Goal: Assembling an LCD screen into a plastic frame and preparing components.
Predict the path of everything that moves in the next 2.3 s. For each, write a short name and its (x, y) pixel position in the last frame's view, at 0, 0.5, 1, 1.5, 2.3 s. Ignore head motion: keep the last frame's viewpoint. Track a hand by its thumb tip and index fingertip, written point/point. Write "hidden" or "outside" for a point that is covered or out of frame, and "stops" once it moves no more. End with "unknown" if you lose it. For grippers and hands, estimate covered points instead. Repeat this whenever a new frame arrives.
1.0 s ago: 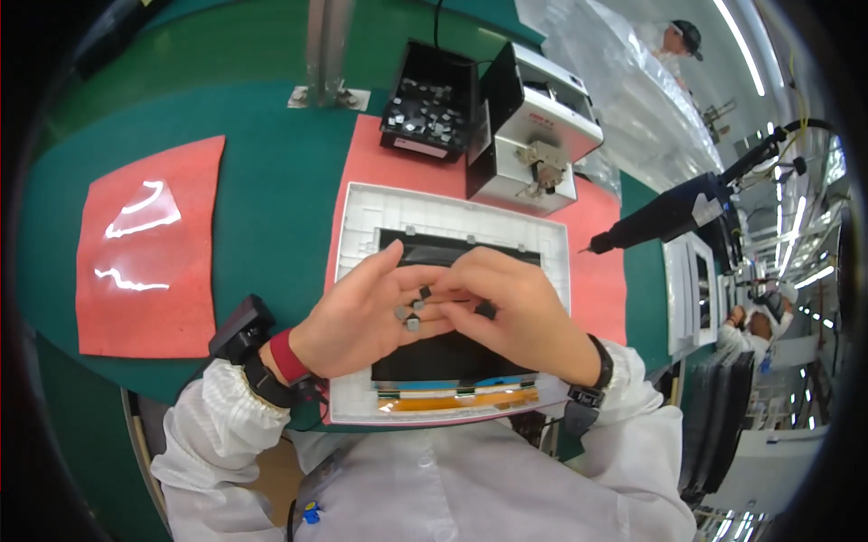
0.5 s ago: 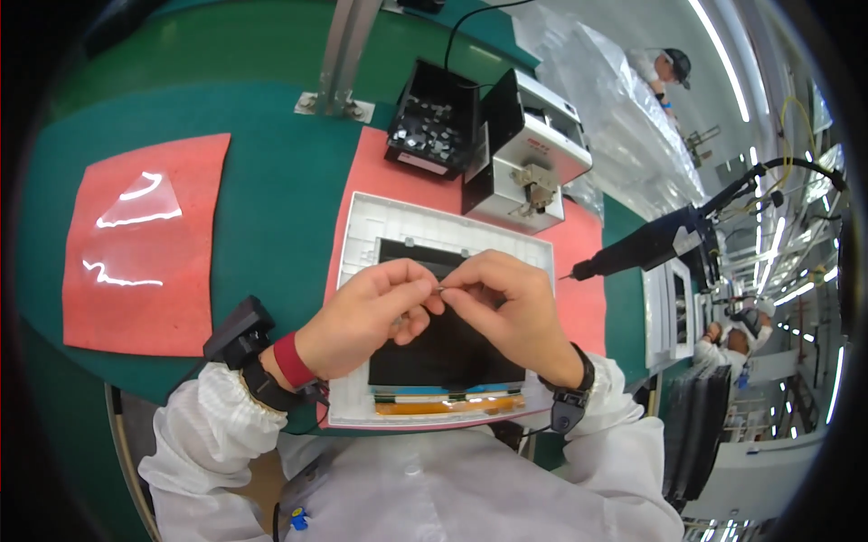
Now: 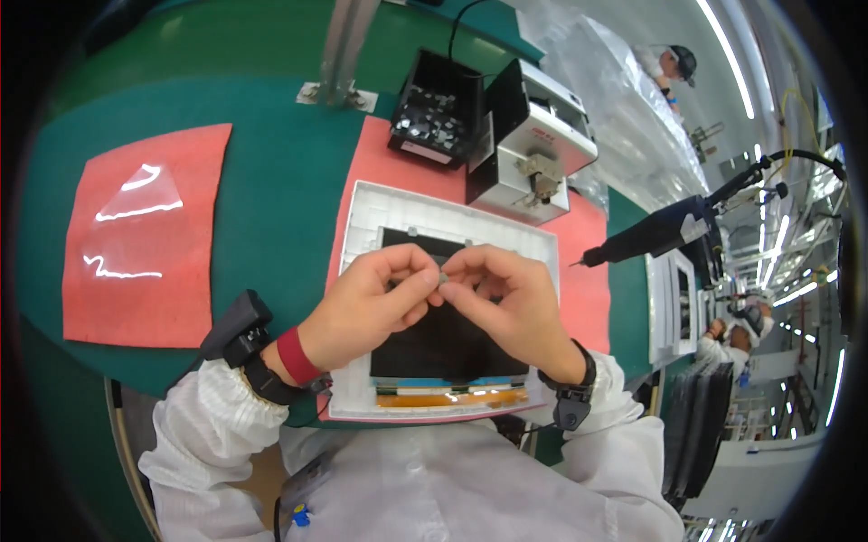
small metal clip: (442, 278) (417, 259) (391, 248) hidden hidden
left hand: (436, 270)/(438, 287) (317, 165)/(316, 193) (337, 173)/(348, 163) (340, 172)/(355, 165) (360, 186)/(418, 211)
right hand: (452, 291)/(448, 275) (433, 255)/(426, 245) (400, 246)/(401, 244) (397, 245)/(399, 239) (447, 237)/(442, 219)

